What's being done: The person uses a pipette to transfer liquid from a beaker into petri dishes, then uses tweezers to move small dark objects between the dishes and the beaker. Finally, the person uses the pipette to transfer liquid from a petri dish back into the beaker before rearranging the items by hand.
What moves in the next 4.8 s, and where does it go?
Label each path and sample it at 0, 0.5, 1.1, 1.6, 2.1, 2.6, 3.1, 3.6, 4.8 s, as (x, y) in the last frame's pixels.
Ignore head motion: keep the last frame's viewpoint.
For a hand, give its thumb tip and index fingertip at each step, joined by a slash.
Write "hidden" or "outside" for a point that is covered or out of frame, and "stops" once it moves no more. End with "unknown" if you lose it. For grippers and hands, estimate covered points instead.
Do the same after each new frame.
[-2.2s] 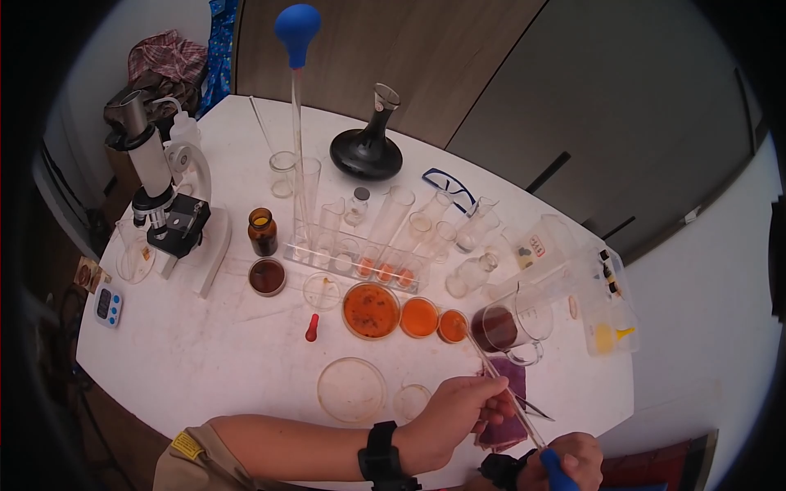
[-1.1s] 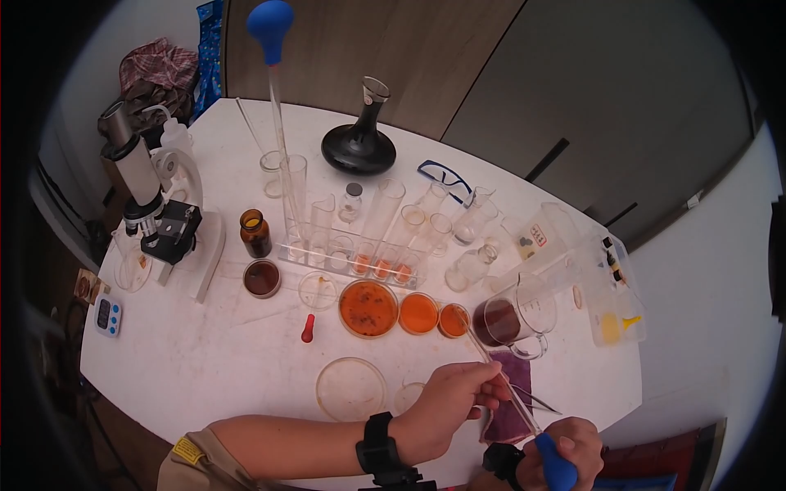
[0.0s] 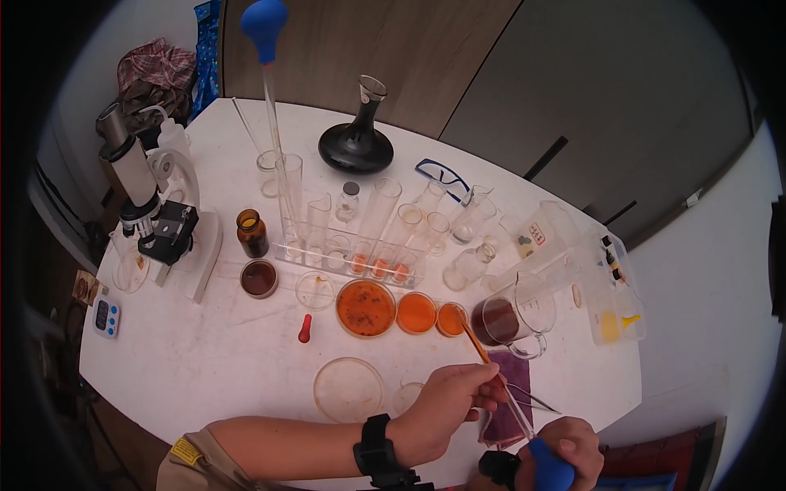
glass pipette with blue bulb: (510, 395) (509, 397) (508, 399) (520, 418) (546, 427) (541, 424) stops
left hand: (493, 366)/(502, 385) (493, 367)/(506, 386) (493, 370)/(505, 389) (517, 412)/(527, 440) (546, 424)/(547, 450) stops
right hand: outside/(566, 437) outside/(566, 441) outside/(567, 442) outside outside outside outside outside outside

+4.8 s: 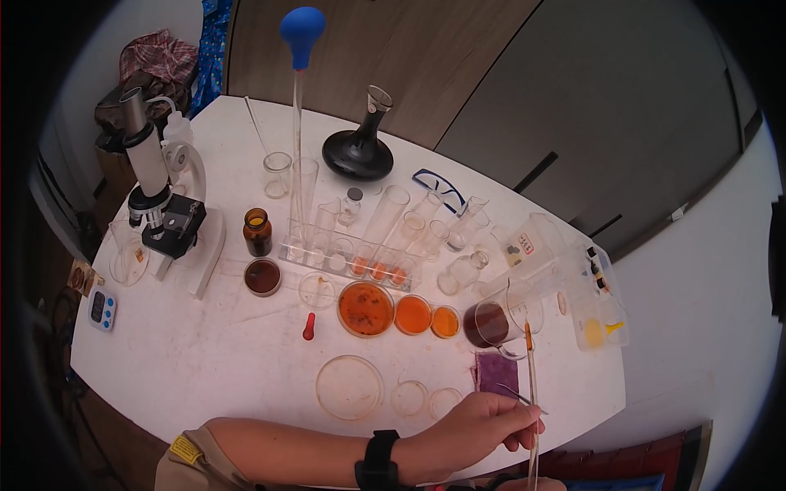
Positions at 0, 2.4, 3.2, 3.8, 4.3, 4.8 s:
glass pipette with blue bulb: (536, 411) (540, 412) (515, 406) (510, 394) (505, 383) (503, 380)
left hand: (538, 407)/(541, 432) (542, 413)/(544, 441) (508, 391)/(510, 418) (497, 374)/(500, 397) (496, 372)/(501, 391) (496, 366)/(500, 386)
right hand: outside outside outside/(579, 478) (560, 485)/(563, 444) (569, 469)/(571, 427) (559, 472)/(566, 422)

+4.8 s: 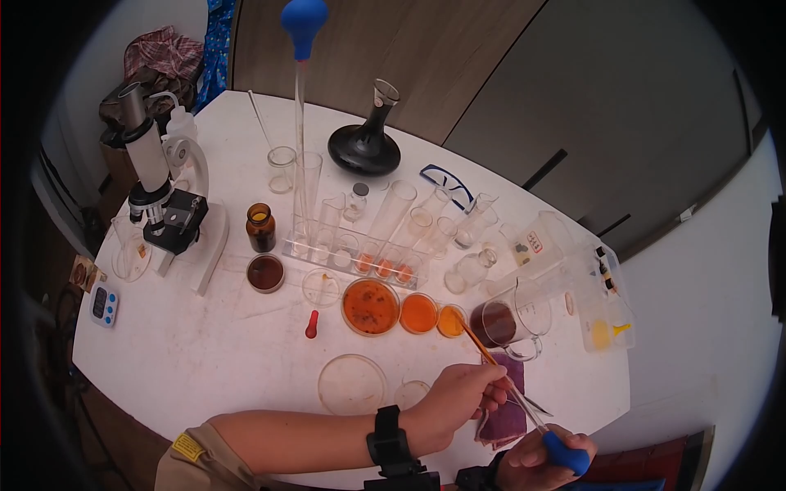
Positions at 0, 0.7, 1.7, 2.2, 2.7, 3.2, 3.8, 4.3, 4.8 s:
glass pipette with blue bulb: (510, 383) (516, 378) (589, 311) (574, 287) (572, 292) (568, 286) (584, 298) (629, 402) (612, 385)
left hand: (503, 368)/(506, 389) (510, 366)/(511, 393) (478, 289)/(489, 281) (472, 355)/(524, 321) (464, 359)/(522, 317) (462, 356)/(517, 311) (471, 361)/(528, 318) (537, 429)/(598, 375) (552, 423)/(593, 367)
right hand: (563, 480)/(572, 428) (607, 468)/(601, 402) (654, 285)/(628, 271) (649, 244)/(624, 249) (644, 257)/(623, 257) (635, 268)/(615, 261) (666, 293)/(639, 269) unknown

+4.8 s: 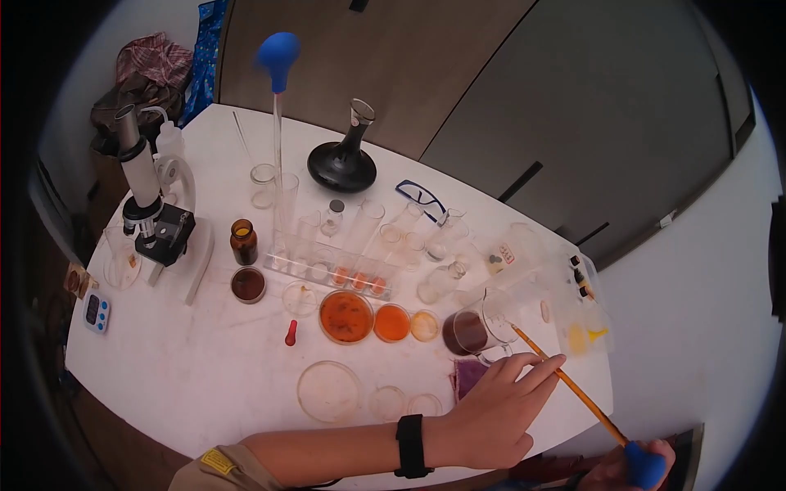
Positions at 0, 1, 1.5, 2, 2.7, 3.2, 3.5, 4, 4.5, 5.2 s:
glass pipette with blue bulb: (574, 388) (560, 370) (561, 373) (561, 373) (564, 376) (569, 380) (577, 385) (553, 358) (523, 327) (503, 317)
left hand: (517, 425)/(556, 372) (520, 419)/(535, 367) (521, 422)/(538, 365) (522, 423)/(538, 365) (521, 424)/(538, 367) (522, 424)/(543, 368) (527, 427)/(549, 372) (514, 413)/(523, 360) (496, 384)/(490, 333) (487, 370)/(474, 326)
right hand: outside/(658, 434) (659, 465)/(668, 423) (657, 463)/(667, 426) (657, 462)/(664, 430) (654, 464)/(668, 433) (652, 480)/(666, 451) (646, 486)/(662, 464) (679, 442)/(683, 402) (648, 344)/(640, 320) (619, 322)/(607, 302)

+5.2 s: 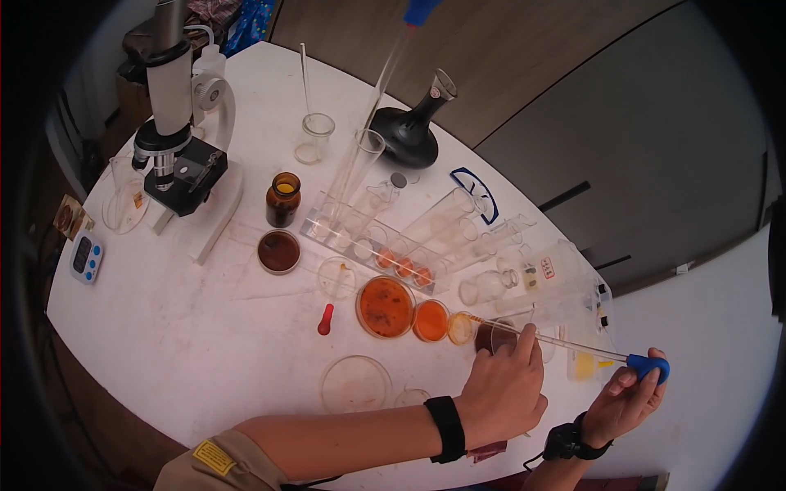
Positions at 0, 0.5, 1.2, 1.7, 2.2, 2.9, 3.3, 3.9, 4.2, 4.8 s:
left hand: (531, 392)/(526, 345) (532, 392)/(525, 345) (530, 395)/(525, 346) (531, 400)/(528, 345) (533, 410)/(530, 360) (529, 399)/(522, 367) (528, 392)/(523, 346) (529, 402)/(527, 350) (529, 404)/(526, 359) (529, 397)/(523, 368)
right hand: (659, 371)/(653, 350) (660, 367)/(653, 346) (661, 365)/(653, 344) (661, 370)/(653, 349) (668, 369)/(660, 350) (669, 366)/(662, 345) (661, 370)/(654, 349) (665, 371)/(655, 349) (670, 370)/(659, 349) (673, 380)/(656, 350)

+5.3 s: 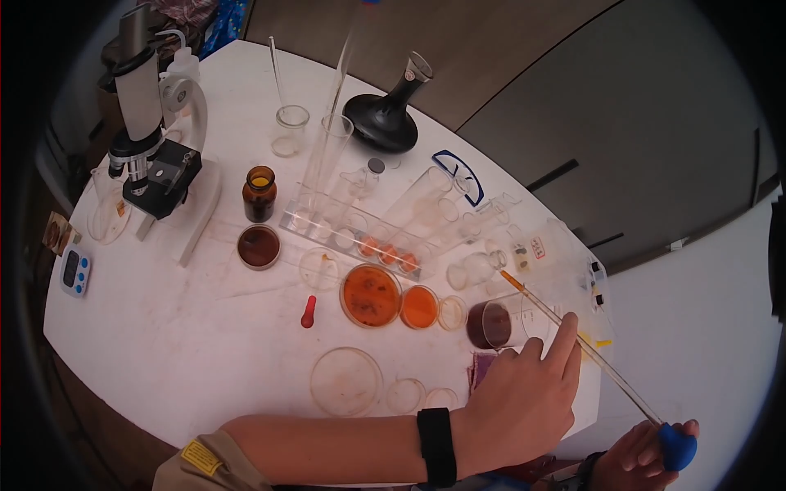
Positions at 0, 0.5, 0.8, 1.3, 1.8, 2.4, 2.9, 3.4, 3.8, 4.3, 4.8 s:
glass pipette with blue bulb: (587, 347) (600, 393) (598, 391) (596, 393) (606, 409) (542, 386) (524, 369) (514, 361) (517, 360) (519, 345) (515, 345)
left hand: (557, 397)/(562, 343) (553, 436)/(575, 383) (550, 434)/(571, 380) (545, 440)/(570, 383) (558, 446)/(582, 397) (498, 425)/(518, 376) (472, 402)/(472, 369) (467, 392)/(476, 347) (477, 398)/(486, 353) (485, 404)/(504, 339) (485, 402)/(501, 338)
right hand: (669, 484)/(690, 422) outside/(678, 473) outside/(678, 458) outside/(675, 462) outside outside/(639, 467) (637, 433)/(634, 393) (640, 412)/(637, 378) (643, 408)/(636, 376) (659, 375)/(641, 350) (659, 378)/(649, 335)

